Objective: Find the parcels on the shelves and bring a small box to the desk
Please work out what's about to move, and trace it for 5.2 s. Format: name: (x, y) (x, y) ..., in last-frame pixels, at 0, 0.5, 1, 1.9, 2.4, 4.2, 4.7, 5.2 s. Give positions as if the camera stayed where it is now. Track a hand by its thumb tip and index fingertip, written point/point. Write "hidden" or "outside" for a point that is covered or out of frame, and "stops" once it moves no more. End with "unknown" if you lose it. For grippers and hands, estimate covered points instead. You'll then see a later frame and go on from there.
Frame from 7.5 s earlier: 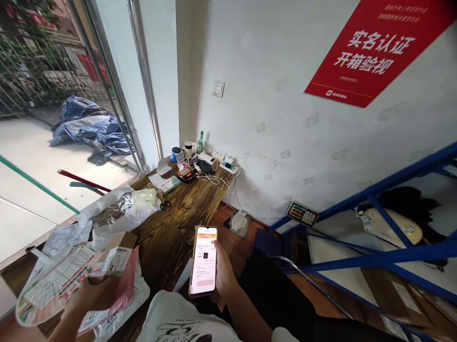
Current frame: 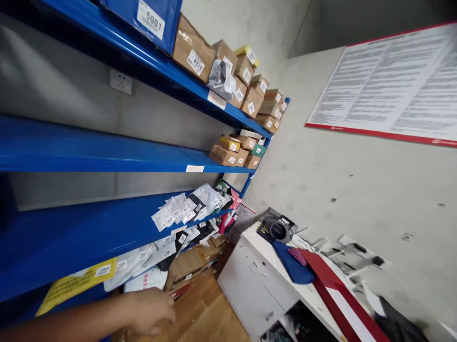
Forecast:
smartphone: hidden (216, 234) (194, 207) (194, 208) (195, 213) (219, 191) (215, 200) (209, 211)
grey plastic mailer labelled 4015: hidden hidden (186, 201) (186, 201) (186, 201) (205, 212) (193, 212) (179, 212)
left hand: (156, 336)/(174, 326) (181, 221)/(181, 211) (175, 217)/(178, 210) (178, 213)/(177, 207) (176, 210)/(178, 209) unknown

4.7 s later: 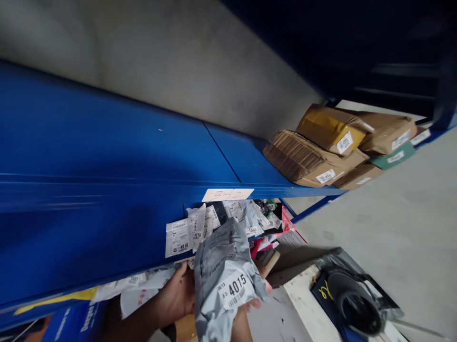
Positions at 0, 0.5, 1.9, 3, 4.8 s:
smartphone: (256, 268) (238, 323) outside outside outside
grey plastic mailer labelled 4015: (207, 261) (177, 264) (153, 284) (155, 281) hidden
left hand: (188, 257)/(207, 269) (161, 274)/(158, 245) (142, 305)/(150, 272) (143, 300)/(150, 270) unknown

